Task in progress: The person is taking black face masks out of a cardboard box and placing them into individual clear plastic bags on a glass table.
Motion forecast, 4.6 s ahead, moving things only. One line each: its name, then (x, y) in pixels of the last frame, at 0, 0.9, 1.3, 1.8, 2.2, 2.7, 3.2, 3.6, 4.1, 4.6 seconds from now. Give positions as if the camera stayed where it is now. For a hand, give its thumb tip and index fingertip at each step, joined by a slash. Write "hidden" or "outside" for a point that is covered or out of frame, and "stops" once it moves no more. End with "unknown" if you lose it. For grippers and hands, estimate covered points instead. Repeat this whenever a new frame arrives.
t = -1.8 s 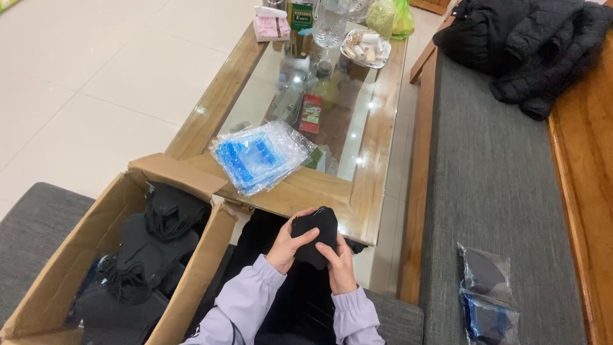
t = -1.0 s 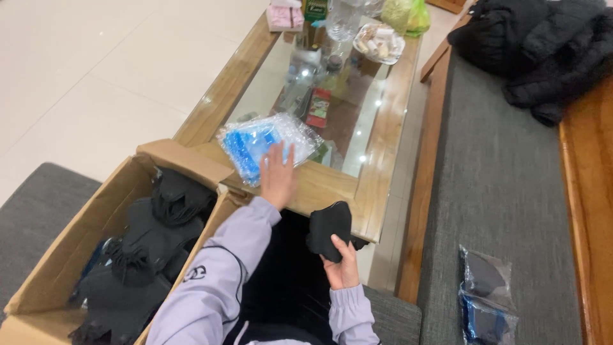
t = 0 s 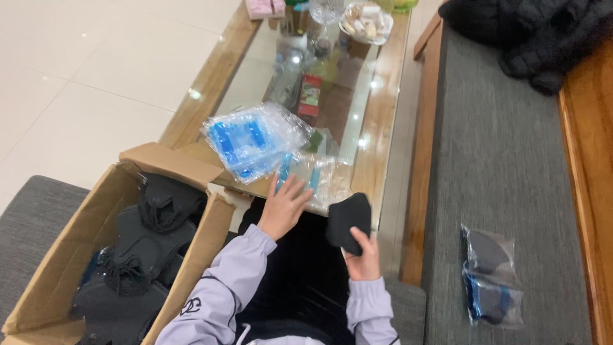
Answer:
small stack of black face masks: (350, 222) (345, 216) (350, 209) (339, 221) (341, 214) (342, 217) (337, 237) (322, 232) (315, 216) (335, 196)
clear plastic bag with blue strip: (311, 178) (322, 178) (333, 191) (325, 206) (319, 204) (329, 210) (327, 234) (325, 232) (322, 213) (344, 193)
left hand: (305, 203)/(312, 192) (327, 203)/(327, 204) (344, 223)/(343, 219) (326, 221)/(320, 202) (320, 218)/(320, 200) (321, 228)/(327, 210) (297, 239)/(319, 214) (316, 229)/(314, 226) (308, 221)/(311, 206) (328, 209)/(329, 179)
right hand: (353, 230)/(357, 216) (341, 218)/(353, 209) (346, 210)/(354, 202) (346, 222)/(351, 209) (352, 227)/(358, 212) (355, 227)/(358, 210) (356, 236)/(355, 218) (347, 226)/(349, 215) (331, 229)/(355, 199) (336, 217)/(361, 190)

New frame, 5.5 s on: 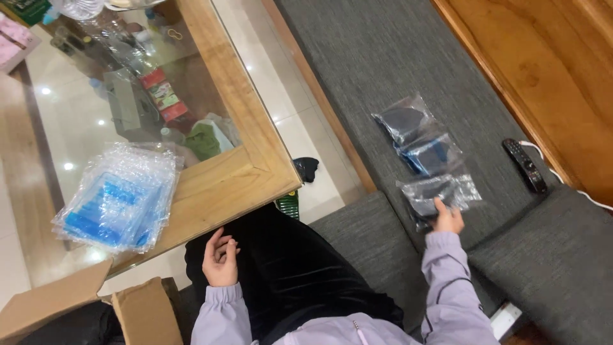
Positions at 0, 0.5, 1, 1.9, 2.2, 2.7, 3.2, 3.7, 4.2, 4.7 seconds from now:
thick bundle of black face masks: (82, 339) (82, 339) (82, 339) (82, 339) (84, 341) (75, 344) (113, 297) (231, 208) (223, 189) (218, 202)
left hand: (231, 240)/(222, 230) (227, 253)/(218, 239) outside outside (44, 335)/(15, 343) (44, 344)/outside (92, 325)/(59, 322) (213, 224)/(211, 212) (223, 207)/(200, 179) (216, 221)/(200, 188)
right hand: (434, 199)/(450, 202) (419, 182)/(431, 175) (241, 283)/(232, 279) (243, 269)/(237, 266) (244, 268)/(237, 267) (246, 266)/(240, 264) (235, 264)/(220, 241) (238, 216)/(233, 193) (243, 196)/(233, 179) (234, 207)/(222, 193)

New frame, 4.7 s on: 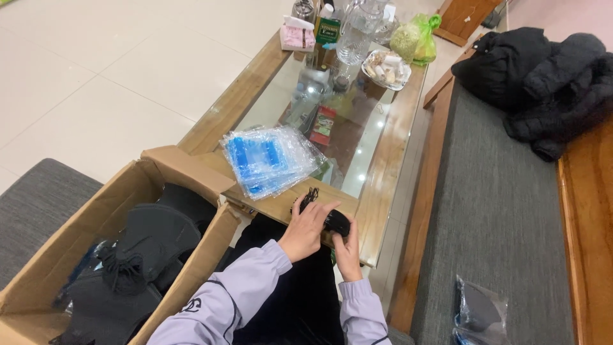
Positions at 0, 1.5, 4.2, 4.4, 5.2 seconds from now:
thick bundle of black face masks: (327, 218) (285, 233) (259, 259) (267, 260) (284, 239)
left hand: (320, 228)/(340, 201) (293, 244)/(297, 236) (268, 271)/(266, 258) (276, 271)/(278, 261) (295, 250)/(293, 235)
right hand: (333, 231)/(336, 215) (294, 249)/(315, 233) unknown

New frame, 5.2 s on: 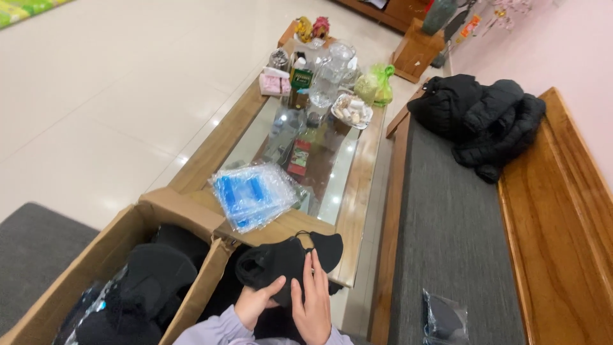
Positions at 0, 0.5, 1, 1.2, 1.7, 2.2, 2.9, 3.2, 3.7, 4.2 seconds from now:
thick bundle of black face masks: (274, 268) (277, 268) (278, 278) (269, 268) (260, 270) (261, 270) (270, 270) (273, 271) (279, 274) (279, 285)
single black face mask: hidden hidden hidden hidden (328, 245) (329, 247) (339, 242) stops
left hand: (284, 277)/(281, 264) (288, 273)/(284, 264) (288, 285)/(285, 274) (282, 275)/(280, 270) (270, 282)/(265, 268) (272, 282)/(269, 271) (283, 281)/(282, 276) (287, 281)/(285, 274) (289, 282)/(286, 272) (288, 294)/(284, 282)
right hand: (294, 279)/(308, 253) (298, 264)/(308, 240) (297, 262)/(305, 264) (290, 275)/(294, 271) (328, 261)/(328, 260) (336, 261)/(347, 262) (332, 265)/(335, 249) (331, 261)/(338, 245) (295, 275)/(308, 251) (305, 270)/(302, 269)

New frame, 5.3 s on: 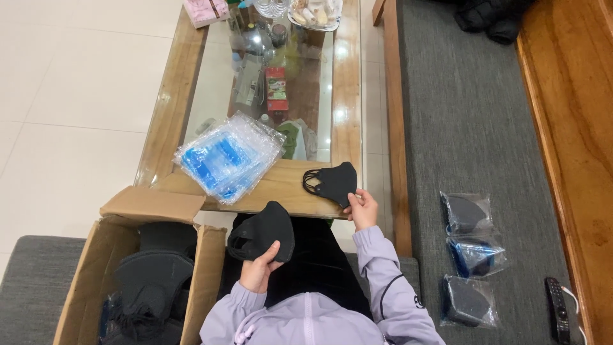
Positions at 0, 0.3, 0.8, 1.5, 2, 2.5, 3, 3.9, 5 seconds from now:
thick bundle of black face masks: (263, 234) (264, 234) (271, 236) (285, 243) (283, 245) (272, 235) (262, 236) (266, 237) (280, 239)
left hand: (277, 245)/(271, 230) (279, 244)/(274, 232) (285, 245)/(282, 232) (297, 252)/(292, 236) (296, 251)/(290, 235) (291, 246)/(286, 233) (277, 247)/(270, 237) (281, 248)/(276, 239) (294, 249)/(288, 238)
right hand: (350, 194)/(354, 190) (350, 194)/(355, 190) (326, 208)/(331, 196) (301, 232)/(304, 206) (303, 233)/(301, 225) (298, 242)/(293, 237) (340, 194)/(348, 189) (334, 195)/(342, 175) (303, 224)/(306, 197)

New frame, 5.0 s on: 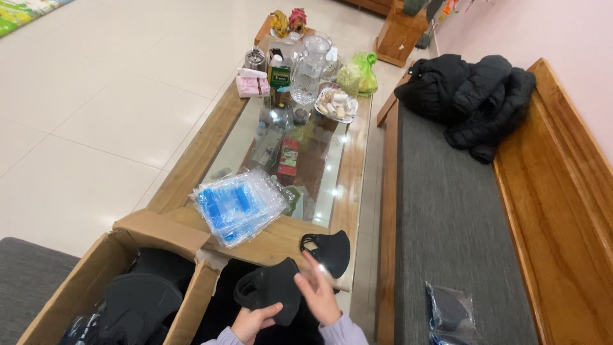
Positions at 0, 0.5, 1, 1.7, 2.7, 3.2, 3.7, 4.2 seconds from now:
right hand: (297, 276)/(304, 252) (296, 282)/(298, 264) (288, 293)/(292, 282) (332, 263)/(338, 270) (338, 264)/(347, 254) (338, 264)/(346, 254) (295, 286)/(305, 260) (296, 284)/(303, 260)

